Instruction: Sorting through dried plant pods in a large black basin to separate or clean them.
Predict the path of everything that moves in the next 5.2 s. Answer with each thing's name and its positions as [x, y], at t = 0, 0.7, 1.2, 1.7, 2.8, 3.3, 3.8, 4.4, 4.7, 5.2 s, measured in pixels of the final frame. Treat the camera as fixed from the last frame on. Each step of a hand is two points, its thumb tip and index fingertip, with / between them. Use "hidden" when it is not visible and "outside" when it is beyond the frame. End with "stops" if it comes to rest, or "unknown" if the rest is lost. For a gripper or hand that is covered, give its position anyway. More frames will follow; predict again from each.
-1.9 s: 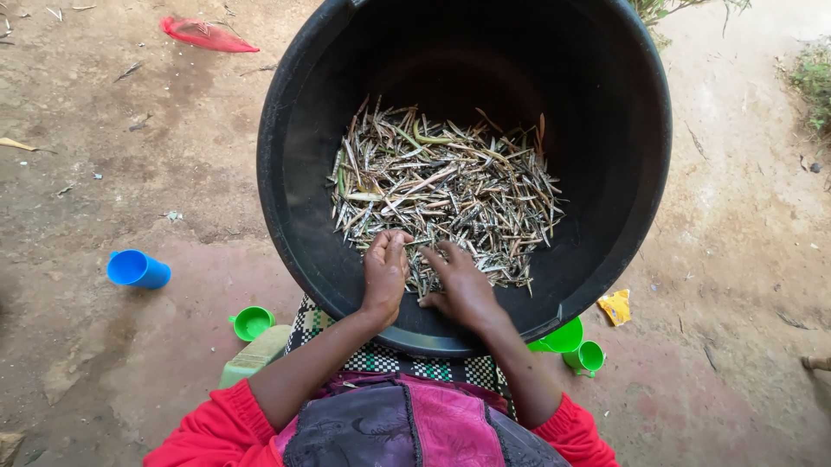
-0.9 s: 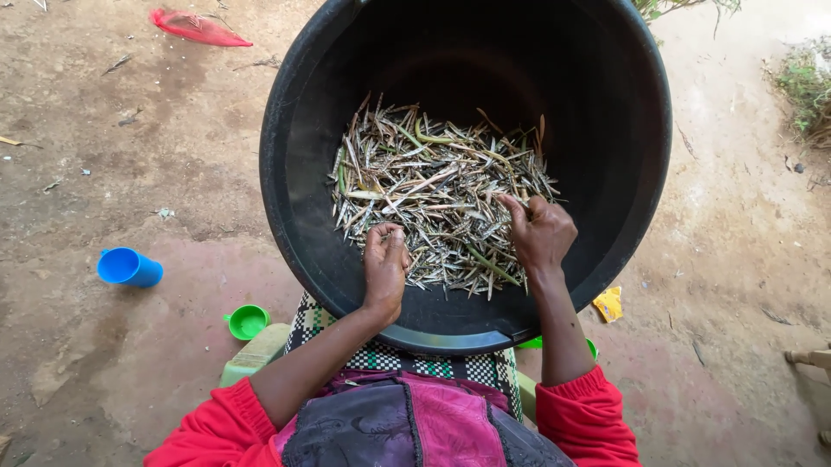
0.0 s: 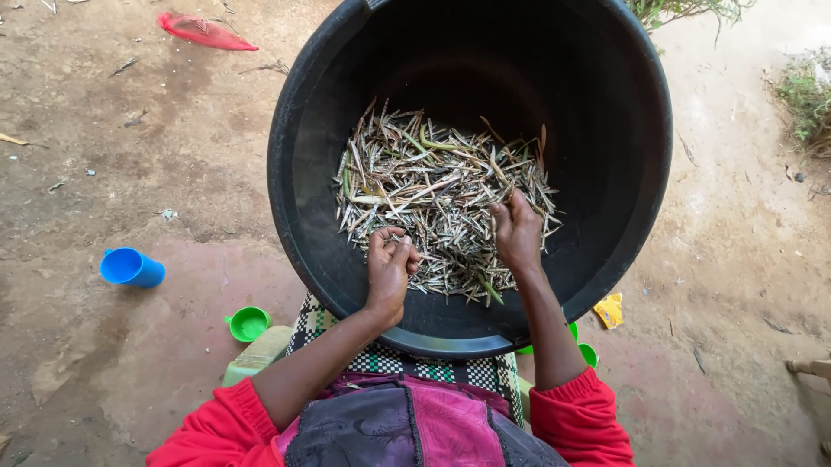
large black plastic basin: [469, 152] [469, 152] [469, 152] [469, 152] [469, 152] [469, 152] [469, 152] [469, 159] [474, 164] [475, 169]
left hand: [405, 238]/[400, 233] [406, 239]/[400, 233] [404, 239]/[401, 233] [381, 235]/[382, 233] [414, 243]/[418, 244] [421, 242]/[422, 243] [416, 252]/[418, 252] [459, 331]/[455, 318] [457, 335]/[449, 326] [459, 339]/[456, 324]
right hand: [494, 202]/[494, 208] [489, 198]/[489, 167] [481, 188]/[473, 189] [406, 262]/[404, 258] [428, 255]/[418, 262] [421, 258]/[420, 259] [443, 258]/[444, 256] [428, 259]/[445, 210] [384, 221]/[362, 198] [441, 163]/[449, 166]

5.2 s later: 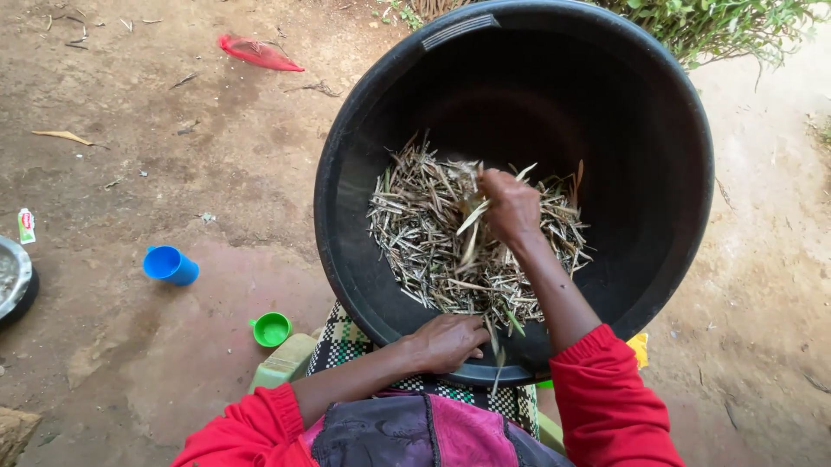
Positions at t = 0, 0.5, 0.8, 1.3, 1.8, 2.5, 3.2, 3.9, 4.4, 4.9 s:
pile of dried plant pods: [473, 233] [474, 235] [475, 236] [475, 244] [483, 241] [474, 243] [483, 245] [484, 244] [485, 247] [498, 246]
left hand: [481, 356]/[479, 341] [481, 352]/[477, 340] [481, 355]/[480, 339] [481, 352]/[478, 339] [486, 331]/[482, 330] [487, 327]/[478, 327] [506, 371]/[476, 366] stops
right hand: [475, 184]/[483, 186] [441, 230]/[430, 205] [476, 204]/[468, 200] [547, 176]/[552, 187] [454, 235]/[445, 217] [492, 244]/[507, 179] [481, 199]/[471, 188] [470, 277]/[471, 193] [515, 211]/[514, 226] [410, 275]/[379, 210]

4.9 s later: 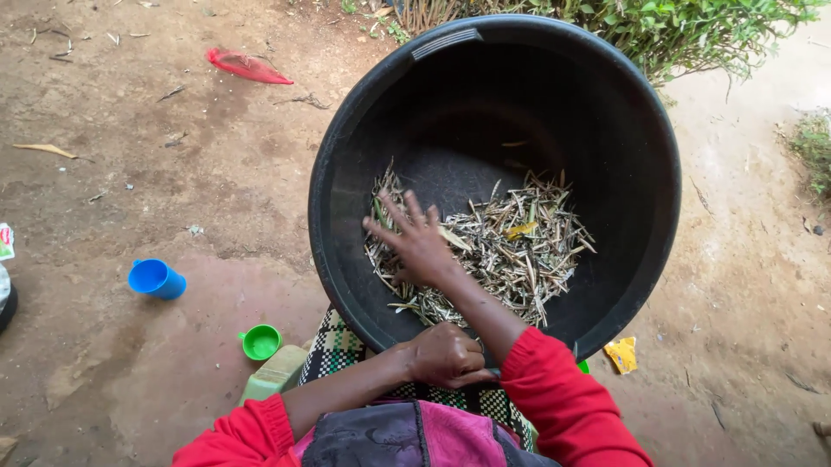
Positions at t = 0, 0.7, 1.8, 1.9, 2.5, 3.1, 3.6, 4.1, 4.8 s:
pile of dried plant pods: [480, 252] [475, 258] [471, 257] [473, 258] [472, 256] [459, 255] [462, 257] [456, 258] [452, 256]
right hand: [396, 282]/[364, 218] [467, 186]/[495, 207] [456, 206]/[487, 206] [431, 249]/[466, 215] [454, 236]/[450, 229] [514, 273]/[505, 240] [504, 214]/[508, 206] [515, 257]/[520, 201] [472, 211]/[490, 215]

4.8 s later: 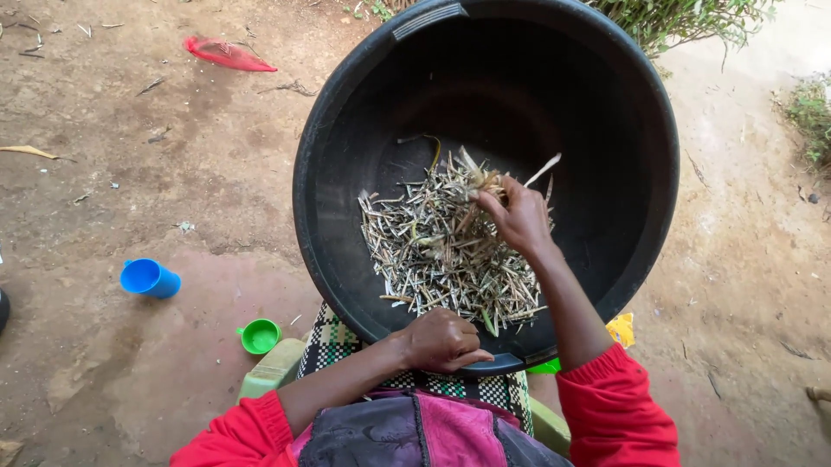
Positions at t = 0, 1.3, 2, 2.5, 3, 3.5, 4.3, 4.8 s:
pile of dried plant pods: [449, 244] [433, 229] [435, 228] [429, 225] [427, 223] [417, 216] [418, 223] [422, 226]
right hand: [468, 197]/[487, 201] [477, 304]/[497, 245] [471, 197]/[484, 204] [476, 273]/[477, 246] [469, 175]/[481, 193] [464, 296]/[467, 237] [472, 228]/[455, 167] [470, 199]/[481, 197]

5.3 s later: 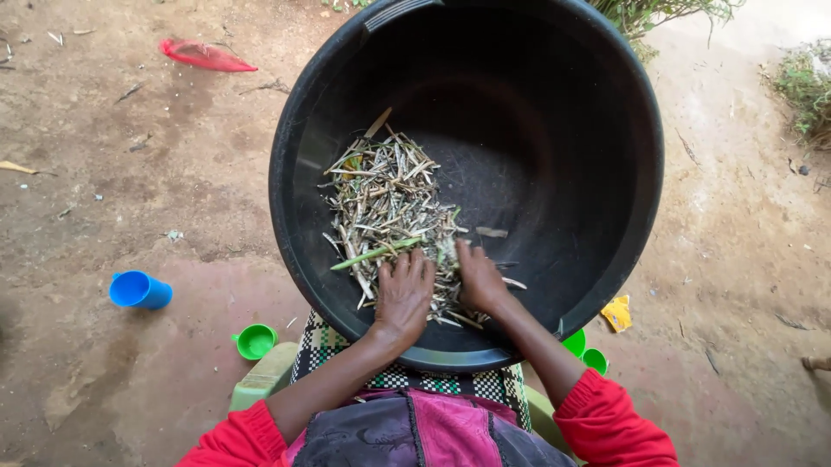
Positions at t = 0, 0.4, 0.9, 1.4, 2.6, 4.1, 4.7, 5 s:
left hand: [418, 289]/[425, 261] [402, 246]/[406, 242] [414, 244]/[411, 244] [444, 264]/[441, 239] [409, 263]/[411, 259] [430, 261]/[423, 262] [446, 298]/[446, 295] [452, 316]/[455, 307]
right hand: [465, 291]/[460, 241] [457, 208]/[463, 198] [481, 264]/[489, 257] [469, 254]/[473, 249] [481, 255]/[478, 253] [439, 279]/[439, 255] [460, 260]/[453, 257] [418, 214]/[415, 212]

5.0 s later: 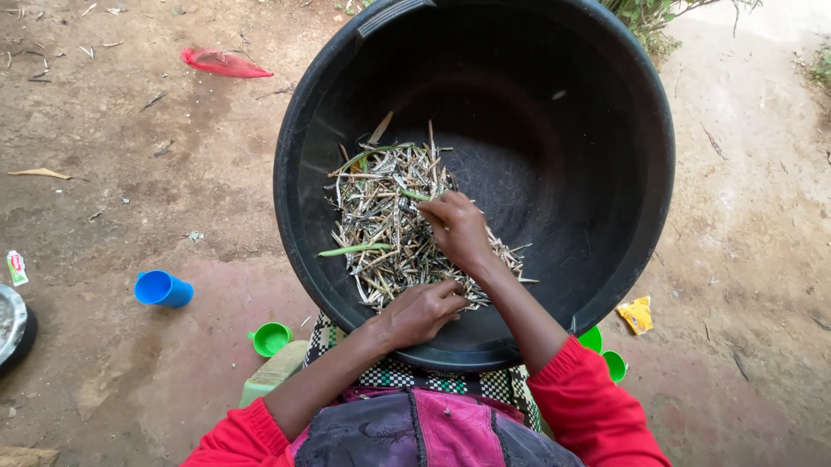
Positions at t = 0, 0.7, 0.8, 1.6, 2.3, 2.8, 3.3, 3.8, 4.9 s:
left hand: [459, 315]/[462, 307] [438, 259]/[431, 261] [436, 259]/[431, 265] [433, 264]/[436, 268] [438, 268]/[436, 267] [431, 261]/[436, 261] [437, 266]/[439, 269] [438, 273]/[440, 272] [439, 284]/[449, 280]
right hand: [423, 213]/[420, 211] [434, 274]/[434, 272] [432, 276]/[429, 273] [430, 280]/[433, 280] [423, 285]/[437, 295] [448, 259]/[453, 274] [450, 176]/[460, 180] [446, 267]/[452, 264] [450, 280]/[455, 284]

